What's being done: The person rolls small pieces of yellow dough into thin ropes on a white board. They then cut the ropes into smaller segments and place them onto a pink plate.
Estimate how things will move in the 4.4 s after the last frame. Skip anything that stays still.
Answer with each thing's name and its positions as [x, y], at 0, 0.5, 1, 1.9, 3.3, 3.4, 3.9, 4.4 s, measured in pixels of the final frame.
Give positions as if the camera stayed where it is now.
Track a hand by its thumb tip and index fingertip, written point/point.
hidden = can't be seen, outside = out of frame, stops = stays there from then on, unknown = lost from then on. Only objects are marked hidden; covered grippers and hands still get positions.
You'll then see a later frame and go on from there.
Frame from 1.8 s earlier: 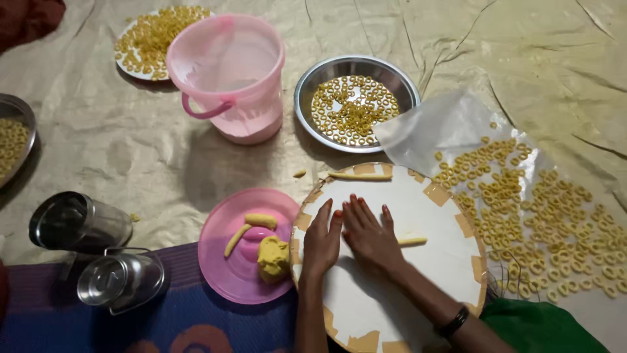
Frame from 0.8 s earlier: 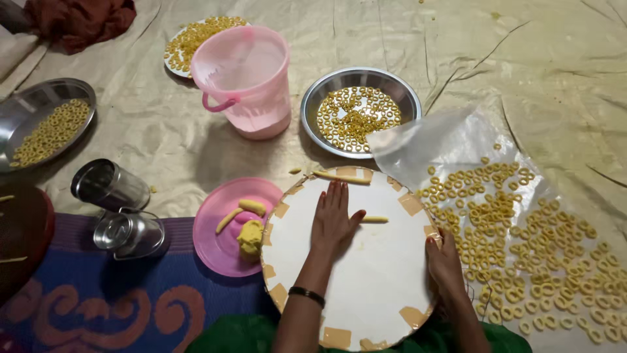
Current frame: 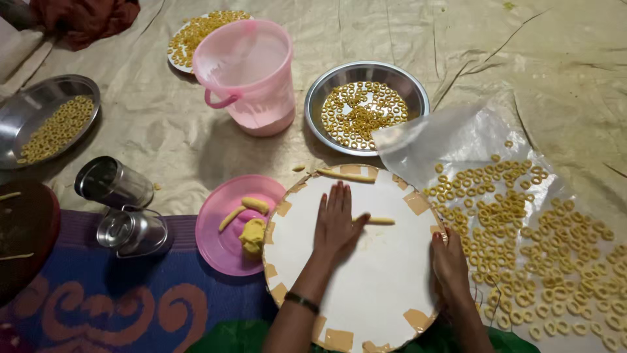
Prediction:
yellow dough rope: [358, 221] [356, 248] [354, 224] [360, 235] [366, 255] [365, 263] [369, 222] [371, 259]
left hand: [368, 214]/[344, 185] [367, 278]/[348, 237] [386, 208]/[360, 181] [405, 237]/[380, 201] [424, 299]/[405, 249] [426, 318]/[406, 265] [426, 210]/[403, 177] [433, 312]/[415, 260]

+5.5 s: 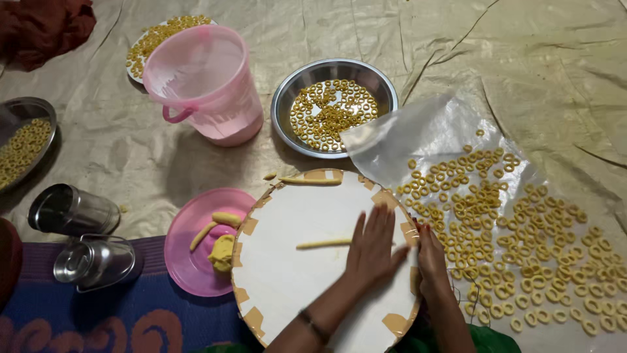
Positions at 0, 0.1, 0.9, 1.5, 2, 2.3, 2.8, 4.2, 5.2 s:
yellow dough rope: [346, 242] [346, 232] [344, 234] [344, 261] [341, 224] [342, 246] [342, 238] [340, 233] [337, 225]
left hand: [408, 248]/[388, 211] [408, 223]/[384, 189] [376, 244]/[355, 207] [374, 307]/[353, 258] [360, 212]/[335, 180] [364, 263]/[340, 222] [362, 241]/[338, 205] [344, 236]/[319, 198] [332, 222]/[306, 189]

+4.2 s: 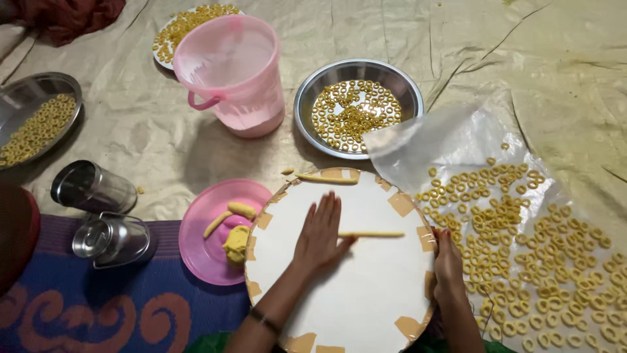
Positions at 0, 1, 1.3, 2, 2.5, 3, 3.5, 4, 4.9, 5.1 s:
yellow dough rope: [353, 234] [350, 226] [350, 263] [344, 222] [348, 257] [344, 230] [351, 265] [348, 231] [352, 233] [351, 236]
left hand: [357, 238]/[335, 198] [346, 223]/[322, 187] [350, 300]/[328, 251] [339, 215]/[315, 182] [370, 292]/[347, 244] [384, 225]/[358, 190] [403, 306]/[375, 257] [398, 223]/[371, 190] [409, 221]/[380, 188] [414, 247]/[390, 210]

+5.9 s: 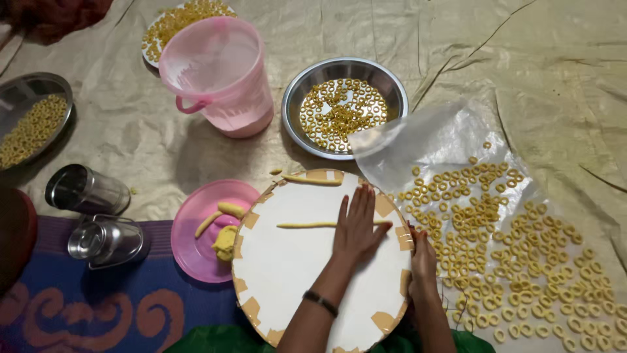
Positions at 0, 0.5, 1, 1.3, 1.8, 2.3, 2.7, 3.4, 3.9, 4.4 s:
yellow dough rope: [334, 225] [334, 254] [336, 229] [334, 257] [336, 222] [334, 245] [338, 221] [337, 231] [337, 256] [337, 226]
left hand: [390, 224]/[370, 191] [399, 284]/[383, 243] [397, 237]/[382, 201] [399, 300]/[388, 258] [401, 225]/[388, 192] [402, 272]/[393, 231] [390, 225]/[368, 191] [373, 226]/[349, 191] [359, 294]/[339, 249] [353, 229]/[333, 193]

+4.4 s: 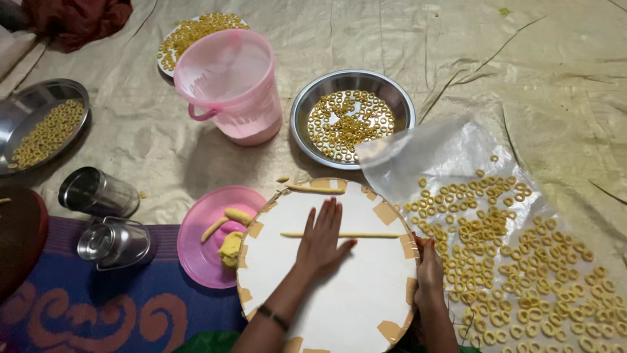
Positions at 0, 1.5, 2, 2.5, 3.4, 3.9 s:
yellow dough rope: [340, 235] [340, 236] [337, 263] [335, 231] [335, 224] [335, 253]
left hand: [356, 239]/[337, 202] [326, 245]/[305, 209] [319, 300]/[300, 258] [322, 231]/[300, 197] [364, 233]/[342, 198] [369, 301]/[348, 255]

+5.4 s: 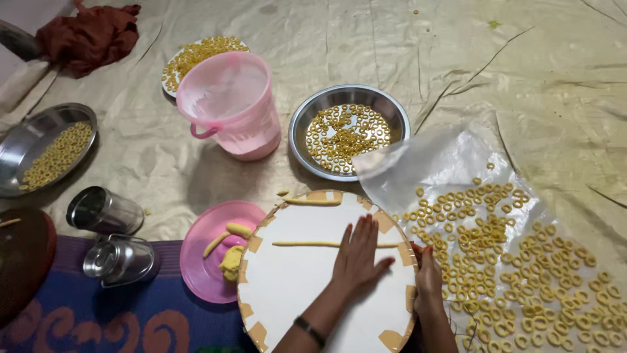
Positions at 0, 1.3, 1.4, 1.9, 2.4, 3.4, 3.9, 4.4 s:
yellow dough rope: [336, 245] [334, 268] [334, 261] [339, 247] [339, 248] [339, 242] [343, 242] [344, 243]
left hand: [393, 258]/[373, 219] [407, 303]/[398, 261] [409, 282]/[398, 243] [370, 267]/[349, 231] [369, 262]/[351, 227] [312, 268]/[309, 247] [342, 272]/[333, 240] [343, 273]/[336, 240]
right hand: [430, 248]/[409, 245] [430, 248]/[409, 245] [431, 248]/[410, 245] [432, 247]/[410, 245] [438, 250]/[416, 247] [351, 251]/[355, 241] [347, 247]/[347, 239] [353, 244]/[357, 239]

